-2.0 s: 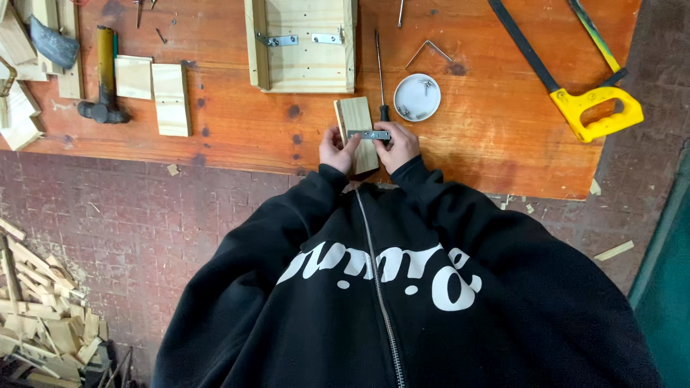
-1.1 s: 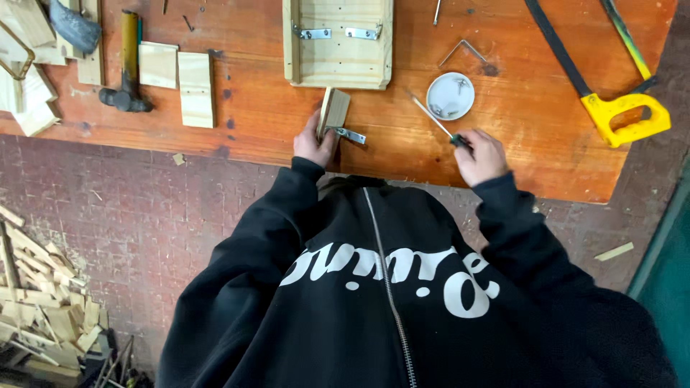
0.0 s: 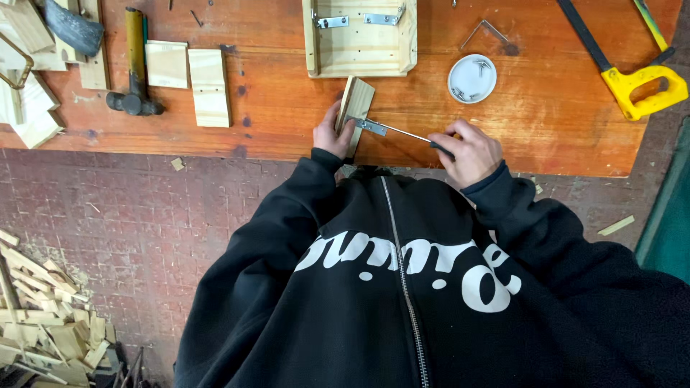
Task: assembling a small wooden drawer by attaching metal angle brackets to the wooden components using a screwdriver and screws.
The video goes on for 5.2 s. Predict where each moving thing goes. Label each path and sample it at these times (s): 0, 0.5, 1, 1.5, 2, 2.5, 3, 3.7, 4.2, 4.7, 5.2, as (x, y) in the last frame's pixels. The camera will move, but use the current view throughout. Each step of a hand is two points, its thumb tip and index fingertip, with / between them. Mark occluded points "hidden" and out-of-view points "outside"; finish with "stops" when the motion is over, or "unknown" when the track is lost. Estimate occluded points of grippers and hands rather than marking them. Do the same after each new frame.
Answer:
black and green screwdriver: (418, 138) (417, 137) (420, 134) (420, 137) (421, 132) (421, 128) (422, 131) (422, 132) (420, 135) (418, 135) (444, 143)
right hand: (440, 149)/(433, 139) (436, 144)/(430, 142) (441, 143)/(443, 133) (438, 150)/(442, 138) (441, 143)/(443, 132) (440, 136)/(439, 126) (438, 137)/(439, 133) (434, 141)/(436, 130) (432, 144)/(425, 132) (431, 146)/(422, 139) (455, 159)/(451, 142)

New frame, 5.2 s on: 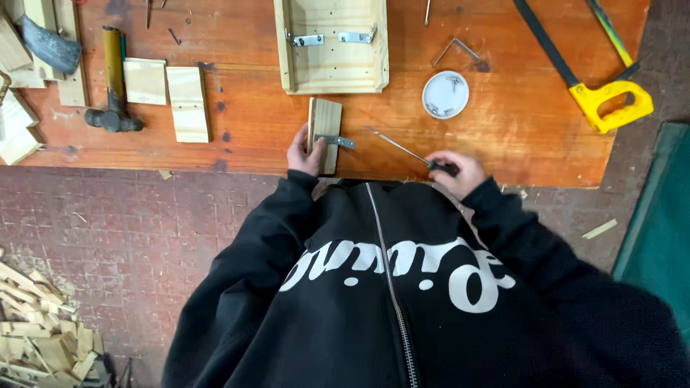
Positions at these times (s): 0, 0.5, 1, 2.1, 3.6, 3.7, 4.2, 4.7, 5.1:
wooden board with metal bracket: (325, 134) (357, 123) (362, 118) (374, 124) (360, 117) (360, 117) (354, 115) (353, 117) (355, 121)
black and green screwdriver: (418, 157) (406, 92) (399, 92) stops
small metal screw: hidden hidden hidden (427, 110) (355, 136) (354, 135) stops
left hand: (324, 138)/(309, 121) (360, 130)/(345, 105) (366, 125)/(349, 100) (378, 130)/(362, 105) (361, 140)/(352, 115) (359, 139)/(351, 114) (353, 136)/(343, 112) stops
right hand: (430, 174)/(425, 157) (411, 116)/(413, 103) (426, 95)/(431, 88) (427, 110)/(429, 111) (359, 137)/(365, 138) (358, 136)/(363, 138) (354, 137)/(352, 134) (352, 142)/(354, 135) (353, 142)/(357, 140)

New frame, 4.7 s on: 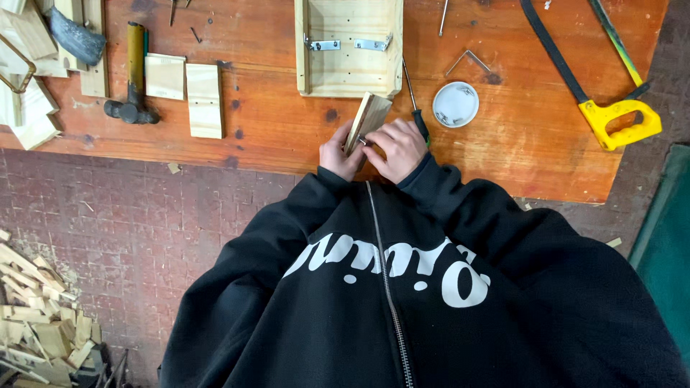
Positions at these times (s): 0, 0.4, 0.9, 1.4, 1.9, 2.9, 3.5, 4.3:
wooden board with metal bracket: (367, 123) (368, 126) (364, 127) (347, 127) (350, 125) stops
black and green screwdriver: (413, 101) (413, 101) (413, 101) (416, 107) (430, 156) (402, 162) stops
small metal screw: (362, 141) (363, 143) (362, 142) (345, 138) (346, 135) stops
left hand: (364, 143)/(356, 120) (365, 144)/(357, 123) (361, 143)/(354, 121) (346, 139)/(338, 120) (347, 136)/(341, 114) stops
right hand: (365, 147)/(367, 140) (366, 147)/(370, 146) (388, 140)/(394, 130) (417, 138)/(428, 114) (439, 173)/(442, 159) (417, 176)/(417, 162) stops

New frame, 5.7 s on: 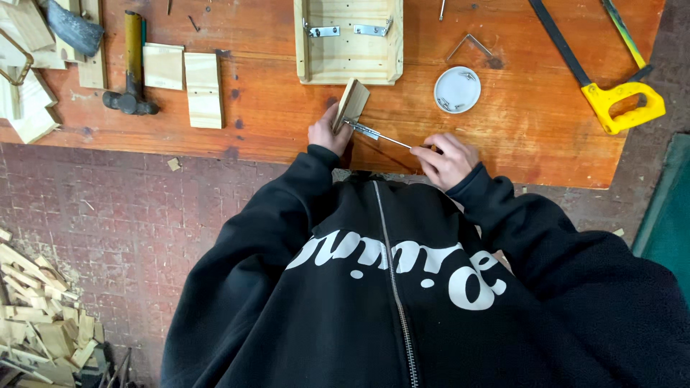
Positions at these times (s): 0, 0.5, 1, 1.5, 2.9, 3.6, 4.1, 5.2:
black and green screwdriver: (405, 145) (402, 149) (406, 145) (401, 150) (407, 151) (405, 149) (413, 153) (425, 98)
right hand: (421, 155)/(415, 152) (411, 159)/(406, 152) (419, 157)/(413, 145) (415, 164)/(404, 151) (415, 157)/(407, 150) (411, 161)/(404, 151) (411, 165)/(407, 148) (425, 120)/(431, 108)

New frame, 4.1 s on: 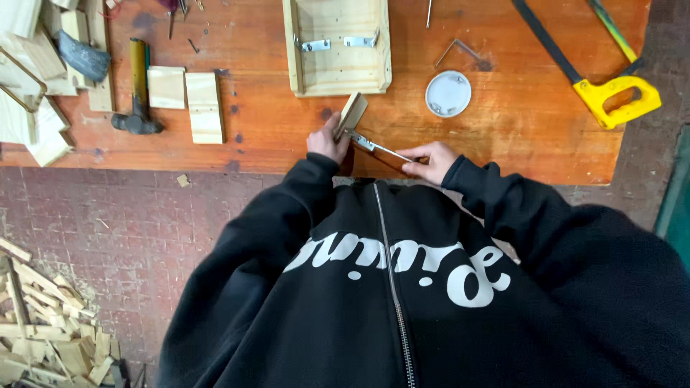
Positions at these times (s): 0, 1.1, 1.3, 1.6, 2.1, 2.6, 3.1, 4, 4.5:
wooden board with metal bracket: (350, 117) (346, 123) (357, 122) (358, 118) (345, 51) outside outside (328, 41) (328, 45)
black and green screwdriver: (403, 157) (412, 104) (415, 93) stops
wooden drawer frame: (337, 42) (337, 42) (337, 42) (337, 42) (337, 42) (337, 47) (329, 71) (338, 80) (338, 80)
left hand: (347, 134)/(340, 114) (347, 130)/(332, 114) (360, 141)/(354, 123) (361, 129)/(357, 113) (348, 71)/(318, 24) (354, 96)/(341, 66) (352, 106)/(332, 96) (341, 116)/(332, 89) (347, 113)/(334, 91)
right hand: (403, 169)/(398, 153) (415, 125)/(420, 114) (394, 127)/(396, 108) (364, 113)/(344, 92) (373, 65)/(368, 45) outside outside (344, 47)/(337, 37) (343, 52)/(337, 42)

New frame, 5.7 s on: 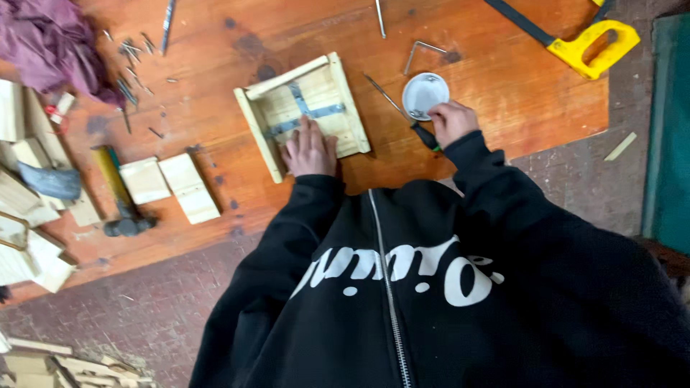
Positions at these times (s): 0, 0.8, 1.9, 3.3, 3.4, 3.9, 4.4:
black and green screwdriver: (404, 114) (404, 114) (404, 114) (404, 114) (404, 114) (402, 114) (381, 98)
left hand: (334, 136)/(312, 121) (354, 134)/(332, 123) (340, 137)/(332, 122) (356, 139)/(332, 122) stops
right hand: (431, 116)/(429, 114) (412, 113)/(412, 105) (328, 106)/(324, 107) (377, 85)/(379, 79) (399, 105)/(403, 99) (415, 140)/(428, 128) (403, 98)/(419, 64)

